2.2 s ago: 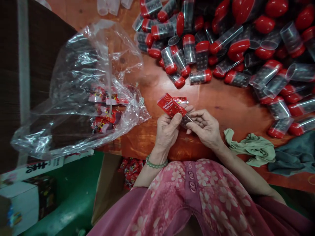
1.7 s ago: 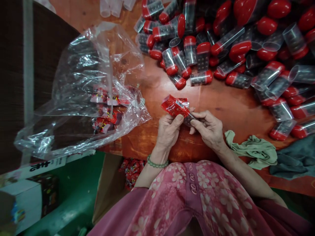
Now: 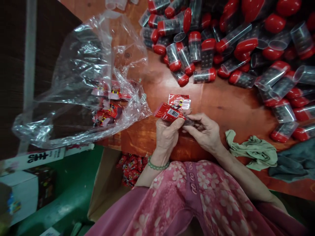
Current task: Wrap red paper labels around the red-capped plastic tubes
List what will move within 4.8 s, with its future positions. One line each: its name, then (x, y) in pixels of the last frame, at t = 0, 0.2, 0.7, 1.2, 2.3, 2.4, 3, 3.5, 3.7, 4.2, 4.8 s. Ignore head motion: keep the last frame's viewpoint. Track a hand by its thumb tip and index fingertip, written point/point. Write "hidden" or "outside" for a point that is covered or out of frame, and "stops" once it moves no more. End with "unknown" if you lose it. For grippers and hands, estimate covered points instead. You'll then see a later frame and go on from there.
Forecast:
red-capped clear tube: (184, 119) (184, 118) (184, 121) (184, 122) (172, 123) (173, 122) (133, 153) hidden hidden hidden hidden
red paper label: (170, 114) (171, 111) (174, 117) (180, 120) (170, 123) (171, 122) (131, 154) hidden hidden hidden hidden
light green cloth: (254, 151) (254, 151) (254, 151) (254, 151) (254, 151) (254, 151) (254, 151) (243, 144) (252, 148) (263, 157) (245, 145)
red-capped clear tube: hidden hidden hidden hidden hidden hidden hidden hidden hidden (306, 96) (284, 83)
left hand: (184, 118)/(184, 113) (186, 118)/(187, 114) (179, 120)/(185, 112) (182, 127)/(195, 118) (172, 122)/(178, 119) (174, 120)/(179, 119) (146, 152)/(148, 146) (184, 164)/(183, 145) (239, 160)/(239, 139) (269, 157)/(246, 142) (182, 113)/(186, 101)
right hand: (183, 128)/(184, 121) (184, 127)/(187, 120) (185, 128)/(187, 118) (188, 134)/(192, 125) (182, 130)/(185, 126) (181, 128)/(185, 126) (189, 147)/(186, 143) (245, 150)/(237, 146) (243, 149)/(242, 153) (282, 96)/(296, 90) (270, 89)/(306, 75)

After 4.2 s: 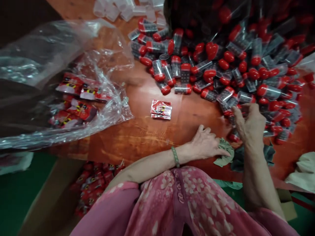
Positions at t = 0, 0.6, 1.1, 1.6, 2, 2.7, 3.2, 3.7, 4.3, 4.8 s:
light green cloth: (224, 152) (215, 143) stops
red-capped clear tube: (243, 109) (232, 101) (189, 114) (182, 116) (184, 119) (176, 128) (171, 129) (171, 121) (164, 116) (161, 114)
red paper label: hidden (164, 110) (162, 112) (161, 112) (160, 112) (163, 127) (165, 128) (158, 116) (149, 107) (146, 107)
left hand: (228, 152)/(213, 143) (163, 118)/(167, 108) (163, 118)/(168, 113) (165, 118)/(167, 117) (164, 116)/(163, 117) (169, 131)/(167, 128) (169, 131)/(169, 128) (149, 122)/(159, 110) (159, 112)/(165, 114) (157, 111)/(164, 110)
right hand: (231, 109)/(238, 106) (225, 104)/(242, 97) (186, 118)/(188, 114) (179, 119)/(181, 116) (182, 123)/(183, 118) (179, 132)/(173, 127) (171, 132)/(168, 132) (173, 122)/(171, 119) (167, 118)/(165, 116) (160, 121)/(160, 117)

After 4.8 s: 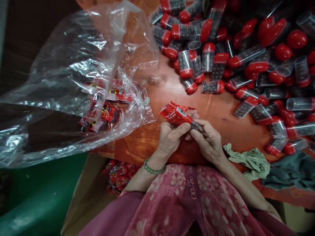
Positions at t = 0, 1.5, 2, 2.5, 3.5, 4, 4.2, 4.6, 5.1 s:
red-capped clear tube: (245, 108) (245, 108) (245, 108) (244, 107) (195, 116) (205, 128) (198, 135) (194, 138) (190, 140)
red paper label: hidden (185, 115) (186, 113) (187, 115) (185, 118) (185, 127) (183, 133) (185, 138) (184, 140)
left hand: (192, 123)/(195, 117) (137, 164)/(137, 153) (184, 121)/(193, 118) (189, 120)/(190, 118) (186, 120)/(187, 120) (184, 132)/(184, 130) (184, 138)/(183, 136) (186, 143)/(185, 142) (187, 144)/(189, 140)
right hand: (191, 131)/(189, 125) (195, 123)/(189, 118) (206, 122)/(202, 116) (235, 108)/(254, 100) (194, 121)/(190, 111) (204, 134)/(197, 122) (201, 141)/(190, 132) (202, 143)/(193, 140) (196, 143)/(188, 143)

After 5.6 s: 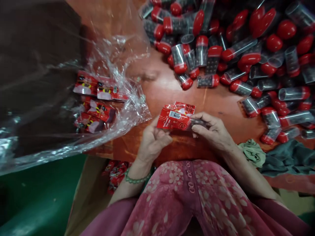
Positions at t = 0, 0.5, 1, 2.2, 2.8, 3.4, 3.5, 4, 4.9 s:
red-capped clear tube: (194, 124) (183, 120) (178, 117) (174, 116) (178, 120) (182, 141) (182, 144) (183, 140) (182, 131)
red paper label: (173, 119) (162, 111) (157, 106) (155, 106) (158, 110) (160, 125) (162, 128) (160, 131) (162, 126)
left hand: (173, 135)/(172, 115) (177, 116)/(180, 118) (170, 115)/(174, 112) (172, 107)/(172, 108) (172, 116)/(176, 112) (177, 134)/(179, 126) (178, 137)/(181, 126) (178, 137)/(177, 127) (184, 133)/(184, 125)
right hand: (188, 127)/(186, 122) (187, 126)/(185, 119) (180, 126)/(180, 119) (178, 126)/(175, 119) (178, 127)/(180, 121) (183, 142)/(184, 136) (185, 143)/(183, 138) (180, 141)/(180, 135) (178, 135)/(181, 133)

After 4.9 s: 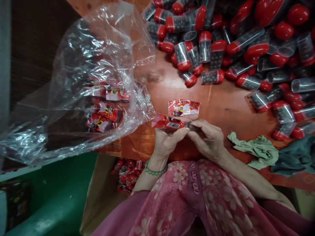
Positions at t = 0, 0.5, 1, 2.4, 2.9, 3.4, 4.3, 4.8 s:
red-capped clear tube: (187, 127) (184, 129) (185, 133) hidden hidden hidden hidden hidden
red paper label: (167, 123) (169, 121) (180, 131) hidden hidden hidden hidden hidden
red-capped clear tube: (283, 113) (283, 113) (283, 113) (282, 110) (256, 111) (203, 111) (208, 122) (200, 131)
red paper label: hidden hidden hidden (179, 107) (179, 108) (183, 111) (187, 121) (191, 129)
left hand: (189, 129)/(189, 122) (171, 121)/(178, 117) (186, 138)/(194, 131) unknown
right hand: (184, 132)/(186, 130) (183, 139)/(182, 125) (186, 146)/(193, 138) (271, 116)/(282, 106) (253, 119)/(253, 109) (204, 115)/(198, 107) (210, 128)/(204, 120) (206, 138)/(200, 136)

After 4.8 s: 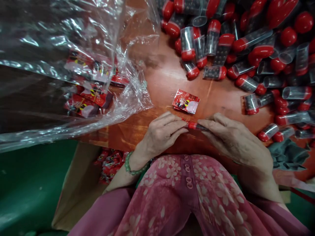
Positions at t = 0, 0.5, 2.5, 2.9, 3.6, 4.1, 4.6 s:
red-capped clear tube: (198, 126) (190, 123) (184, 104) (181, 102) (182, 96) (187, 104) (184, 139)
red paper label: (186, 124) (188, 128) (160, 98) (158, 100) (158, 98) (161, 101) (164, 101)
left hand: (188, 130)/(188, 127) (189, 132)/(191, 126) (175, 105)/(177, 107) (169, 101)/(172, 100) (175, 96)/(176, 98) (179, 105)/(183, 108) (175, 120)/(184, 110)
right hand: (203, 134)/(196, 131) (200, 130)/(191, 130) (186, 119)/(181, 114) (182, 121)/(176, 116) (182, 116)/(176, 114) (181, 118)/(176, 118) (179, 133)/(176, 133)

